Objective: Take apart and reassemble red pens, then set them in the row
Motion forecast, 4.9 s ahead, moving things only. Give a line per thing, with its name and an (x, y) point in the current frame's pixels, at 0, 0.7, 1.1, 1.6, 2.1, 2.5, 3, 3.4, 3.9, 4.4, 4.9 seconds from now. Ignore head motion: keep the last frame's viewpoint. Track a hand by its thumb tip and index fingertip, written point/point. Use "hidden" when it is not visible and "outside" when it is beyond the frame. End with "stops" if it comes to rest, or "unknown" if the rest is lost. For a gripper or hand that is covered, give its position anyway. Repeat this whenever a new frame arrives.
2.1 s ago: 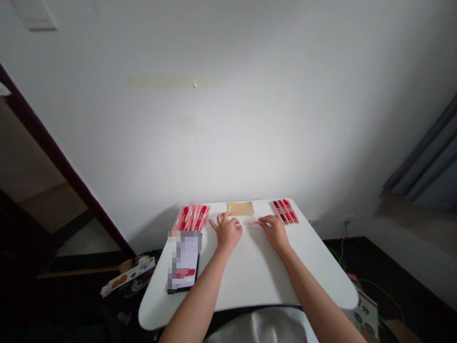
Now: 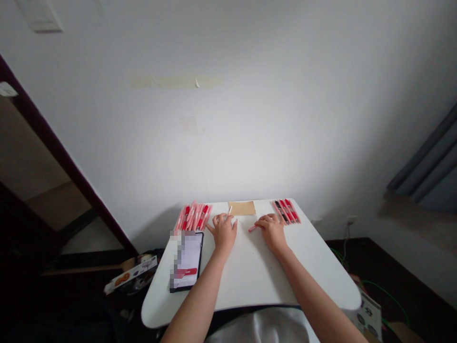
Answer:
white pen barrel: (231, 210) (231, 210) (231, 210) (231, 210) (231, 210) (230, 209) (228, 208) (235, 207) (243, 212) (250, 219) (253, 221)
translucent pink pen cap: hidden hidden hidden hidden hidden (228, 218) (227, 217) (231, 216) (233, 218) (240, 221) (240, 221)
left hand: (236, 222)/(234, 219) (234, 223)/(233, 216) (234, 223)/(233, 216) (231, 223)/(231, 216) (226, 222)/(227, 218) (226, 222)/(225, 221) (226, 221)/(226, 220) (228, 220)/(228, 220) (229, 221)/(230, 220) (235, 222)/(236, 220) (236, 221)/(236, 220)
right hand: (260, 223)/(254, 225) (255, 225)/(249, 222) (251, 227)/(246, 223) (258, 224)/(253, 220) (260, 225)/(254, 223) (259, 225)/(255, 223) (260, 225)/(255, 223) (260, 225)/(255, 223) (261, 223)/(256, 221) (260, 222)/(256, 215) (261, 220)/(258, 222)

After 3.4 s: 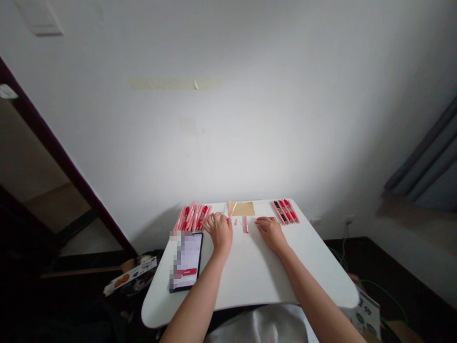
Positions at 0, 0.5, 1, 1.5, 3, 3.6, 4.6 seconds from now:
white pen barrel: (234, 208) (242, 213) (249, 219) stops
translucent pink pen cap: (231, 216) (233, 218) (239, 221) (239, 221) (230, 219) stops

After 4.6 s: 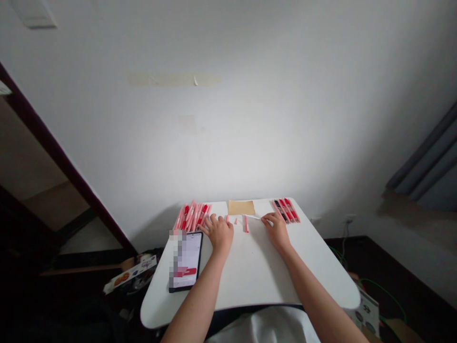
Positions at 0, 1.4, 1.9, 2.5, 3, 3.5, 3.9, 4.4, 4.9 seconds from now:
white pen barrel: (253, 217) (252, 219) (252, 218) (251, 217) (251, 218) (252, 218) (251, 219) (249, 222) (236, 210)
left hand: (226, 223)/(224, 221) (232, 221)/(232, 221) (230, 222)/(231, 221) (230, 222)/(231, 221) (229, 222)/(231, 221) (229, 221)/(231, 221) (237, 223)/(236, 218) (238, 223)/(238, 222) (231, 220)/(231, 221)

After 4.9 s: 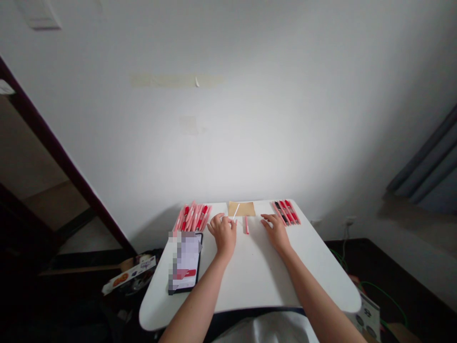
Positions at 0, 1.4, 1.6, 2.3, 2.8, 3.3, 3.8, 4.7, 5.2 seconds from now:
small white pen insert: (269, 224) (269, 224) (269, 224) (268, 224) (264, 223) (248, 223) (245, 220) (262, 221) (264, 222)
right hand: (263, 220)/(261, 216) (264, 221)/(260, 217) (264, 221)/(261, 218) (264, 221)/(260, 218) (261, 222)/(257, 219) (245, 223)/(244, 221) (243, 222)/(242, 224) (259, 219)/(254, 216) (259, 220)/(256, 217)

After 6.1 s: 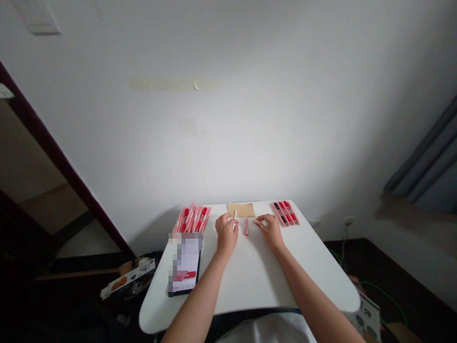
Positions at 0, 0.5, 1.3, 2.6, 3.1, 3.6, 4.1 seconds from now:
translucent pink pen cap: (233, 221) (242, 221) (243, 222) (243, 225) (241, 222) (234, 221) (235, 221)
small white pen insert: (262, 223) (259, 222) (255, 223) (251, 225) (250, 223) hidden hidden
right hand: (255, 220)/(256, 222) (255, 218)/(258, 223) (252, 222)/(253, 224) (252, 223)/(252, 226) (254, 221)/(251, 223) (253, 225)/(245, 222) (249, 229)/(248, 228)

